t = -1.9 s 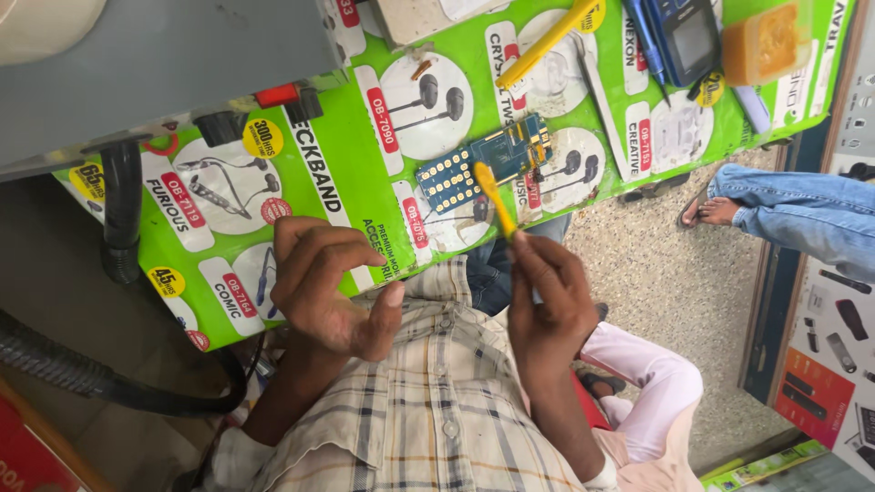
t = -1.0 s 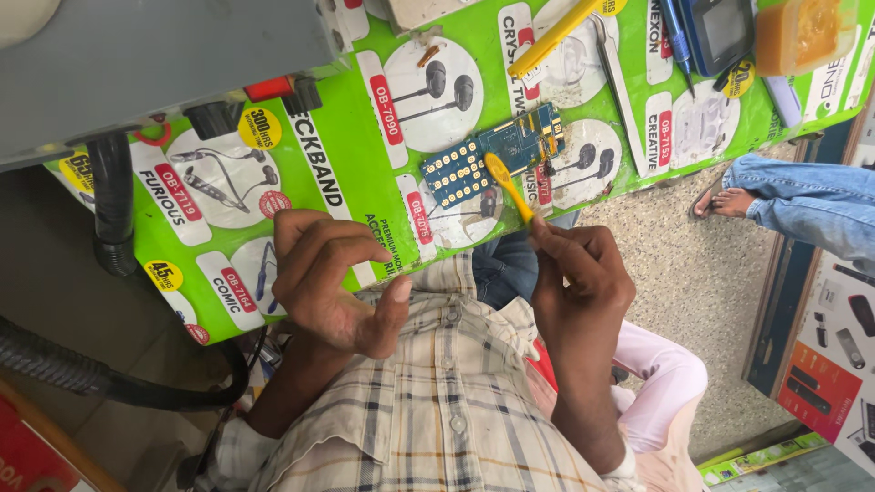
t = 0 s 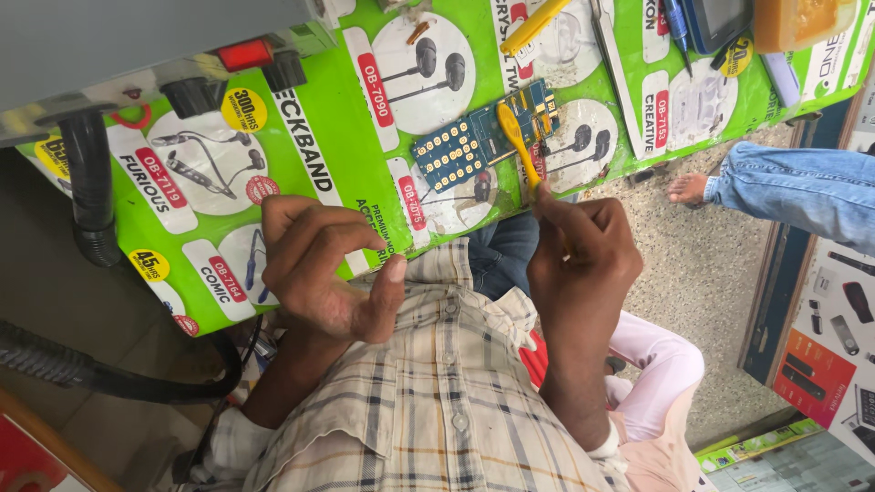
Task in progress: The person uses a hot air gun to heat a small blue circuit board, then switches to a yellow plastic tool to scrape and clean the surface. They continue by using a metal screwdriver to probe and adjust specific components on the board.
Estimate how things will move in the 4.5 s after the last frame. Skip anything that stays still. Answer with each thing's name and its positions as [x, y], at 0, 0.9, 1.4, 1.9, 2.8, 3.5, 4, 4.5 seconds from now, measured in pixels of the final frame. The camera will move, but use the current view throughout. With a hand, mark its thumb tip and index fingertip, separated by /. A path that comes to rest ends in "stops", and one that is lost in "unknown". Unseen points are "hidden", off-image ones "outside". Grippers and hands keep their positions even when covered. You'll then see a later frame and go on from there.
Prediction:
yellow toothbrush: [526, 160] [507, 199] [529, 169] [529, 179] [506, 191] [505, 200] [525, 173] [538, 143]
blue circuit board: [485, 137] [485, 137] [485, 137] [471, 164] [464, 152] [472, 161] [474, 157] [467, 158]
left hand: [397, 258]/[373, 242] [396, 254]/[372, 242] [393, 257]/[371, 246] [393, 253]/[372, 239] [404, 243]/[374, 230] [425, 220]/[394, 166] [427, 224]/[383, 149] [426, 218]/[388, 152]
right hand: [542, 212]/[541, 201] [525, 238]/[523, 232] [540, 218]/[543, 212] [549, 229]/[550, 223] [530, 237]/[524, 230] [527, 247]/[523, 236] [536, 229]/[535, 213] [544, 212]/[542, 197]

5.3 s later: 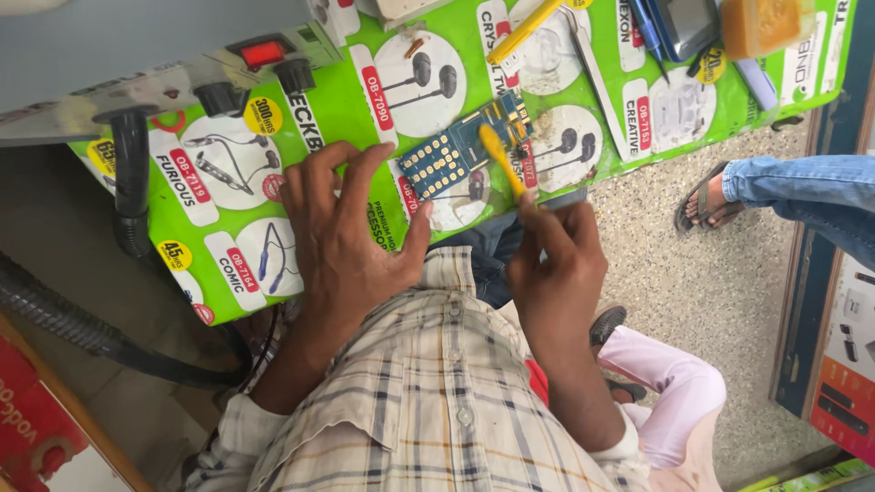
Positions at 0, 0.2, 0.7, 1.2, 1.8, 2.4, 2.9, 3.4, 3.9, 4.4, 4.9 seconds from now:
yellow toothbrush: [510, 174] [522, 164] [520, 160] [549, 156] [503, 195] [787, 42] outside outside outside outside outside
blue circuit board: [465, 148] [462, 151] [466, 147] [467, 148] [474, 144] [519, 237] [519, 237] [519, 237] [519, 237] [519, 237] hidden
left hand: [425, 209]/[388, 149] [423, 210]/[389, 153] [424, 203]/[395, 154] [426, 206]/[398, 155] [424, 201]/[399, 148] [630, 220]/[640, 144] unknown
right hand: [526, 229]/[519, 205] [537, 225]/[533, 205] [538, 224]/[532, 201] [547, 224]/[544, 207] [544, 237]/[535, 204] outside outside outside outside outside outside

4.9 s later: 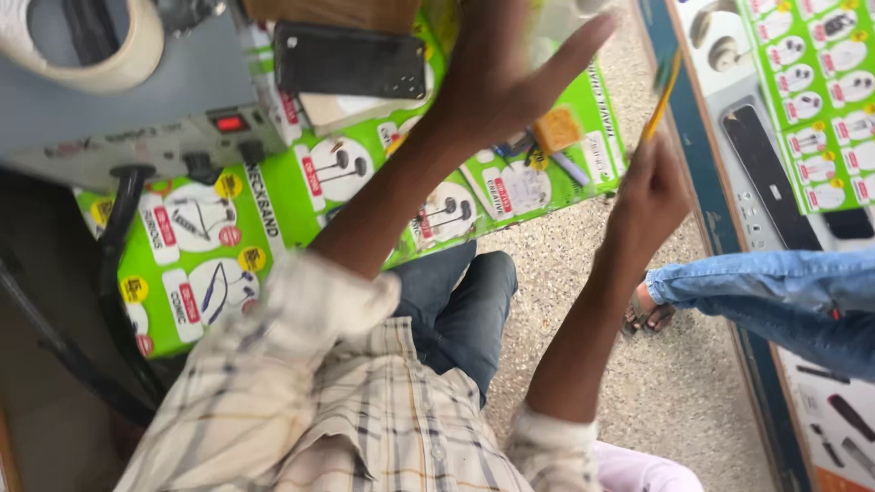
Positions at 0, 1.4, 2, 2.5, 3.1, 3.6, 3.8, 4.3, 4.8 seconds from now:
yellow toothbrush: [662, 104] [404, 289] [417, 270] [422, 263] [389, 277] [367, 294] [388, 283] [395, 276] [392, 277]
left hand: [590, 48]/[570, 6] [344, 292]/[318, 248] [341, 290]/[309, 245] [347, 297]/[312, 245] [343, 296]/[314, 242] [344, 298]/[311, 243] [344, 300]/[313, 247] [345, 293]/[317, 251] [347, 295]/[319, 253]
right hand: [646, 146]/[651, 132] [438, 333]/[408, 289] [451, 311]/[422, 268] [455, 309]/[427, 264] [426, 314]/[398, 276] [417, 335]/[378, 296] [425, 324]/[395, 287] [420, 316]/[399, 280] [426, 317]/[398, 280]

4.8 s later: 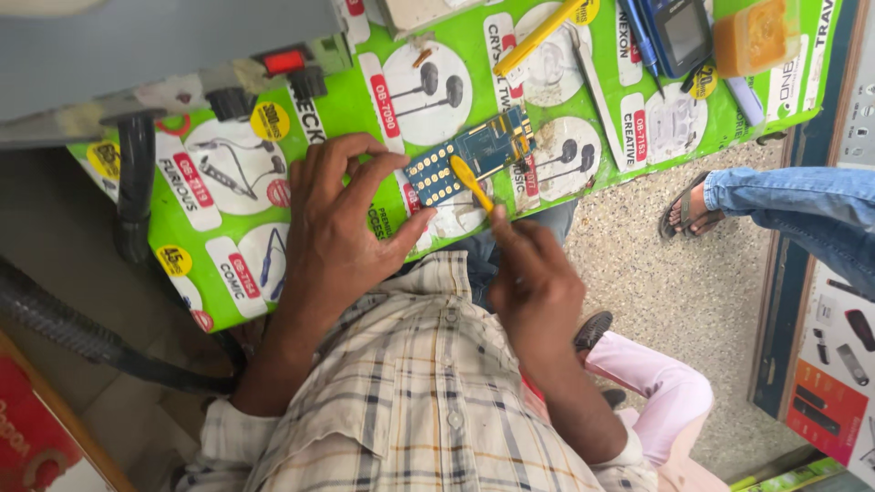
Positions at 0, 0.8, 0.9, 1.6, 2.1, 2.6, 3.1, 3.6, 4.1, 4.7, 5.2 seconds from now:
yellow toothbrush: [483, 197] [509, 184] [505, 168] [485, 194] [513, 170] [528, 155] [458, 221] [549, 190] [533, 177] [523, 174] [508, 182]
blue circuit board: [469, 159] [467, 157] [467, 155] [466, 151] [466, 154] [466, 154] [473, 161] [491, 145] [491, 145] [484, 147] [492, 146]
left hand: [426, 216]/[402, 159] [426, 216]/[400, 164] [425, 216]/[400, 164] [426, 218]/[401, 159] [423, 220]/[399, 165] [425, 218]/[400, 161] [424, 221]/[398, 162] [418, 212]/[388, 150] [436, 207]/[408, 140] [440, 204]/[423, 134] [442, 204]/[432, 139]
right hand: [514, 254]/[496, 210] [528, 232]/[519, 197] [526, 223]/[515, 186] [515, 263]/[496, 216] [536, 235]/[519, 189] [548, 211]/[534, 172] [501, 267]/[478, 242] [564, 235]/[556, 208] [553, 219]/[543, 201] [549, 224]/[534, 188] [538, 229]/[522, 201]

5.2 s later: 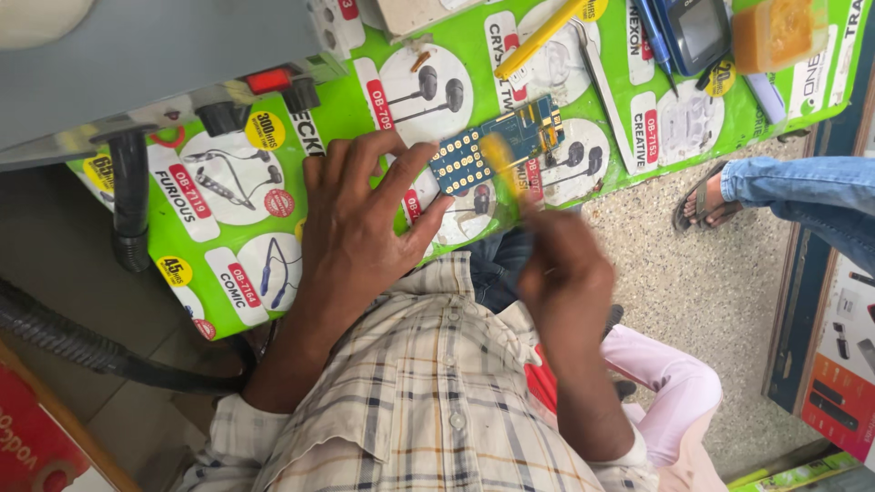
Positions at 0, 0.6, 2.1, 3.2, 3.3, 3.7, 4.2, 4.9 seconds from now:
yellow toothbrush: [513, 183] [556, 156] [529, 164] [521, 189] [492, 214] [545, 176] [512, 194] [638, 129]
blue circuit board: [495, 148] [497, 145] [492, 147] [492, 142] [493, 144] [493, 154] [494, 157] [491, 166]
left hand: [446, 207]/[434, 142] [446, 208]/[425, 144] [445, 211]/[423, 151] [446, 211]/[426, 148] [446, 214]/[429, 150] [445, 214]/[428, 152] [444, 215]/[427, 154] [445, 225]/[424, 162]
right hand: [544, 231]/[527, 202] [574, 204]/[564, 183] [547, 229]/[537, 190] [538, 250]/[526, 210] [521, 276]/[503, 229] [561, 228]/[553, 199] [538, 250]/[524, 210] [627, 168]/[644, 143]

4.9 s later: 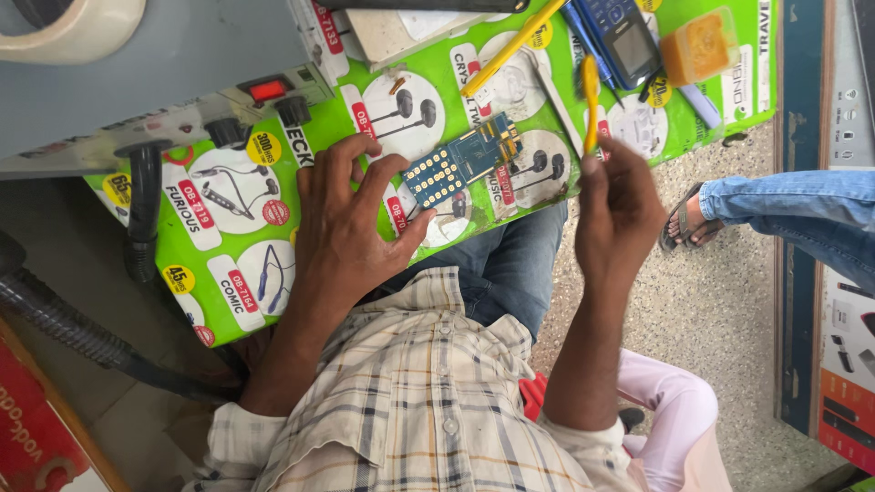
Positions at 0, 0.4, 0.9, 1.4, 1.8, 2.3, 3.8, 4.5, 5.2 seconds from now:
yellow toothbrush: [592, 123] [491, 172] [495, 177] [599, 36] [580, 87] stops
blue circuit board: [462, 161] [457, 148] [457, 141] [466, 145] [466, 147] [467, 152] [458, 153] stops
metal tweezers: [559, 109] [559, 109] [559, 109] [559, 109] [570, 93] [614, 126] [507, 215] [509, 212] [512, 211]
left hand: [426, 219]/[402, 160] [424, 210]/[392, 139] [426, 205]/[399, 138] [434, 211]/[407, 151] [430, 212]/[409, 155] [439, 222]/[410, 152] [430, 214]/[400, 157] stops
right hand: [589, 160]/[602, 136] [510, 217]/[509, 186] [526, 234]/[514, 207] [624, 99]/[638, 77] [576, 134]/[591, 118] [622, 169]/[640, 152] [525, 233]/[526, 220] [531, 231]/[531, 218] [531, 231]/[534, 216]

